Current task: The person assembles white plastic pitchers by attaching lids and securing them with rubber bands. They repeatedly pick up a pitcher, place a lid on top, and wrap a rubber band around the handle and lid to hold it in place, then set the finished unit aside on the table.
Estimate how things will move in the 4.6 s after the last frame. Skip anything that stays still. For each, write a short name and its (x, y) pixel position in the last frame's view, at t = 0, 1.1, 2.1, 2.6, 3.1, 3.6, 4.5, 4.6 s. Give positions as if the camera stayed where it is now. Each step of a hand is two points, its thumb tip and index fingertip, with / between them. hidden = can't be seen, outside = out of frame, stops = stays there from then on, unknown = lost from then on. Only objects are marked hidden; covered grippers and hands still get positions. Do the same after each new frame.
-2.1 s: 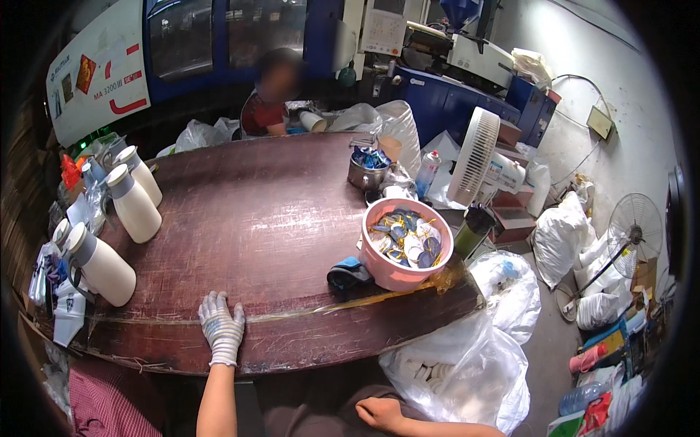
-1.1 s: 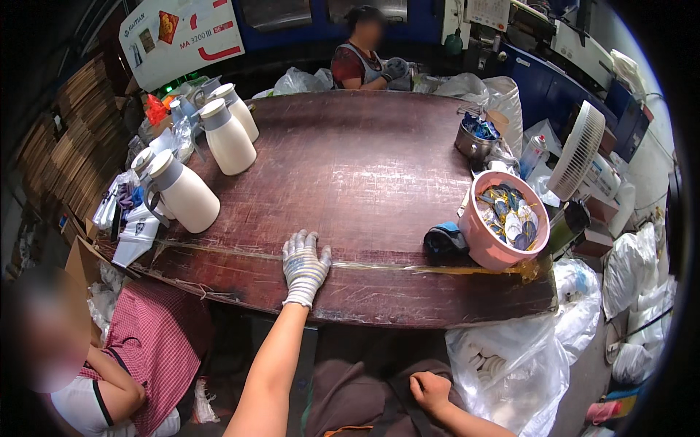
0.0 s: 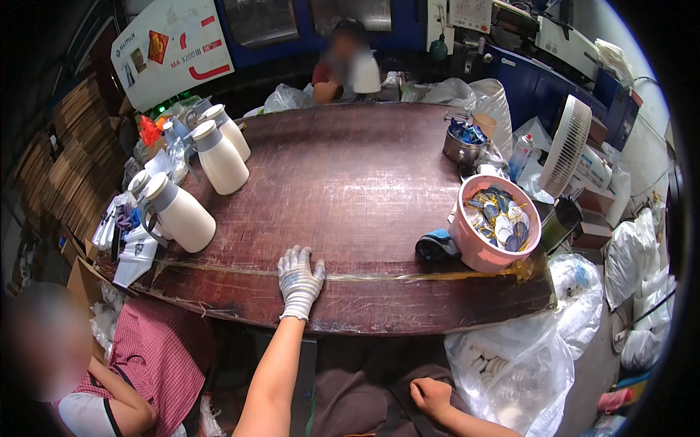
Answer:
white pitcher with grey handle: (364, 72) (345, 274) (410, 372) (412, 379) (406, 376) (395, 381) (379, 400) (377, 399)
white lid with grey lever: hidden hidden hidden (472, 334) (473, 295) (440, 360) (427, 378) (423, 379)
left hand: (321, 262)/(307, 250) (292, 262)/(297, 257) (400, 386)/(402, 374) (407, 402)/(409, 387) (397, 393)/(398, 379) (403, 398)/(403, 383) (380, 386)/(388, 364) (375, 382)/(384, 361)
right hand: (412, 386)/(414, 385) (364, 325)/(370, 308) (473, 377)/(483, 373) (441, 386)/(445, 381) (462, 306)/(479, 287) (426, 381)/(437, 336) (418, 396)/(415, 359) (417, 406)/(409, 370)

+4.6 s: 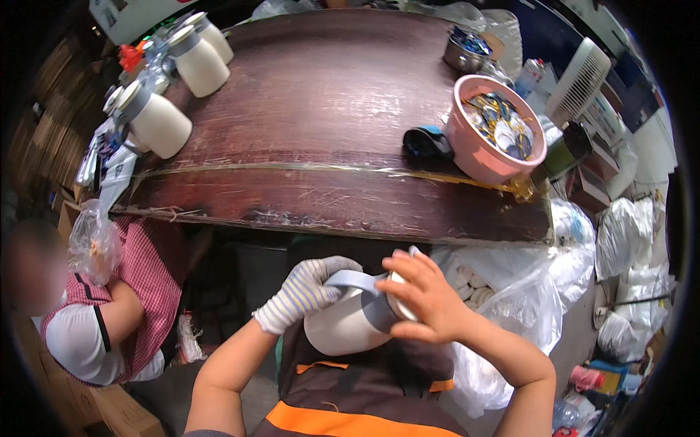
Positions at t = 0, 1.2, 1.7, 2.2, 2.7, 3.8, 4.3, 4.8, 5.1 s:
white pitcher with grey handle: (350, 315) (363, 312) (362, 286) (364, 285) (359, 288) (356, 286) (355, 291) (358, 286) (348, 299)
white lid with grey lever: (402, 293) (399, 275) (366, 225) (367, 221) (364, 222) (364, 221) (363, 220) (369, 222) (361, 232)
round tag with yellow elastic band: hidden hidden (505, 138) (523, 117) (373, 282) (328, 252) (355, 274) (368, 280) (414, 239)
left hand: (348, 292)/(361, 267) (387, 345)/(395, 342) (372, 291)/(382, 291) (368, 277)/(382, 282) (339, 268)/(347, 260) (316, 259)/(318, 254) (332, 285)/(333, 276) (359, 298)/(357, 266) (326, 279)/(328, 257)
right hand: (393, 328)/(387, 279) (384, 297)/(380, 252) (505, 143)/(509, 134) (536, 115)/(534, 115) (394, 272)/(392, 272) (381, 295)/(368, 294) (365, 307)/(356, 250) (359, 304)/(370, 292) (401, 255)/(415, 256)

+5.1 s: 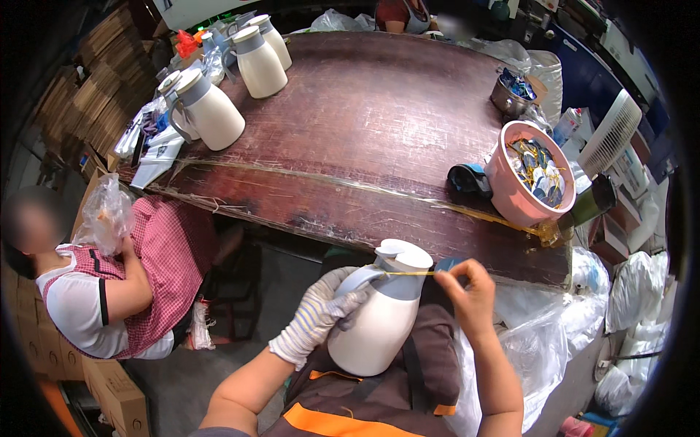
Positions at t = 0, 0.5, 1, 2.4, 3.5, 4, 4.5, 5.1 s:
white pitcher with grey handle: (377, 315) (357, 318) (358, 323) (268, 82) stops
white lid with grey lever: (405, 255) (375, 258) (375, 272) (249, 45) stops
round tag with yellow elastic band: (447, 268) (416, 300) (403, 335) hidden hidden hidden hidden hidden
left hand: (366, 292)/(367, 273) (350, 282)/(342, 264) (345, 298)/(339, 281) (303, 204)/(292, 187) (298, 166)/(290, 156) stops
right hand: (434, 281)/(446, 283) (406, 318)/(420, 318) (403, 348)/(415, 347) (421, 335)/(416, 338) (410, 316)/(405, 324) stops

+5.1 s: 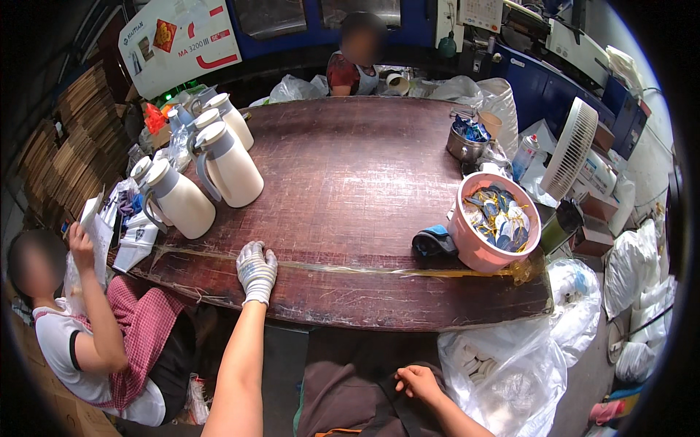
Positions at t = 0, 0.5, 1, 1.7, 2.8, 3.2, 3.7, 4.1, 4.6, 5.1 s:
white pitcher with grey handle: hidden hidden hidden (350, 91) (337, 198) (363, 259) (371, 388) (371, 388) (383, 394) (382, 397)
white lid with grey lever: hidden hidden hidden hidden hidden hidden hidden hidden (497, 355) (441, 367)
right hand: (399, 370)/(396, 378) (399, 370)/(396, 379) (399, 370)/(396, 379) (400, 370)/(397, 379) (365, 213)/(365, 209) (359, 333)/(353, 319) (482, 373)/(484, 368) (488, 384)/(493, 377) (462, 365)/(459, 351) (443, 354)/(437, 343)

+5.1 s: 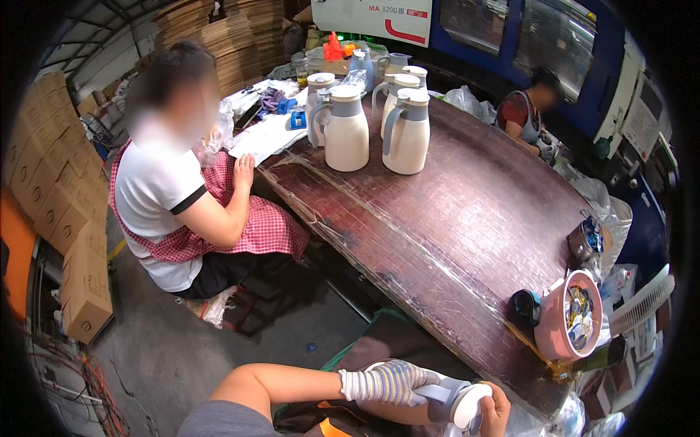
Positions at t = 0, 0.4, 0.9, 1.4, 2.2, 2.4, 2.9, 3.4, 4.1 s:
white pitcher with grey handle: (421, 402) (415, 399) (386, 405) (420, 394) (418, 395) (436, 384) (440, 377) (429, 377) (432, 376)
white lid with grey lever: (471, 405) (465, 405) (400, 429) (474, 385) (469, 375) (481, 349) (484, 334) (469, 333) (476, 334)
round tag with yellow elastic band: hidden hidden hidden hidden hidden hidden (571, 331) (448, 381) (432, 346)
left hand: (424, 401)/(439, 383) (430, 410)/(444, 394) (447, 395)/(460, 389) (433, 400)/(446, 379) (428, 414)/(442, 396) (438, 394)/(437, 397) (447, 378)/(446, 384) (429, 357)/(437, 358) (428, 349)/(430, 342)
right hand: (482, 396)/(482, 384) (439, 409)/(476, 382) outside/(384, 426) (458, 388)/(472, 370) (449, 387)/(473, 343) (547, 338)/(553, 325) (577, 331)/(580, 323) (464, 383)/(463, 381) (468, 380)/(464, 363)

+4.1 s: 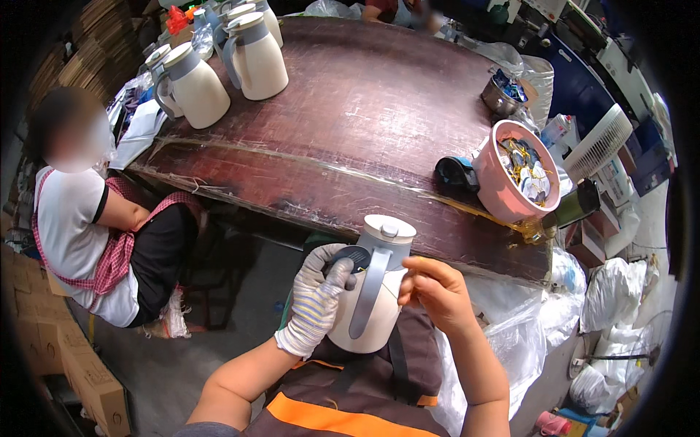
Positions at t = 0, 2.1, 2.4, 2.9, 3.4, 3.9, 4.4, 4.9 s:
white pitcher with grey handle: (370, 293) (240, 73) stops
white lid with grey lever: (389, 227) (217, 37) stops
left hand: (349, 264)/(349, 255) (250, 165)/(238, 153) (265, 151)/(255, 131) (261, 131)/(250, 124) (264, 136)/(257, 129) stops
right hand: (413, 283)/(399, 264) (407, 315)/(408, 298) (438, 234)/(442, 221) (431, 230)/(433, 224) stops

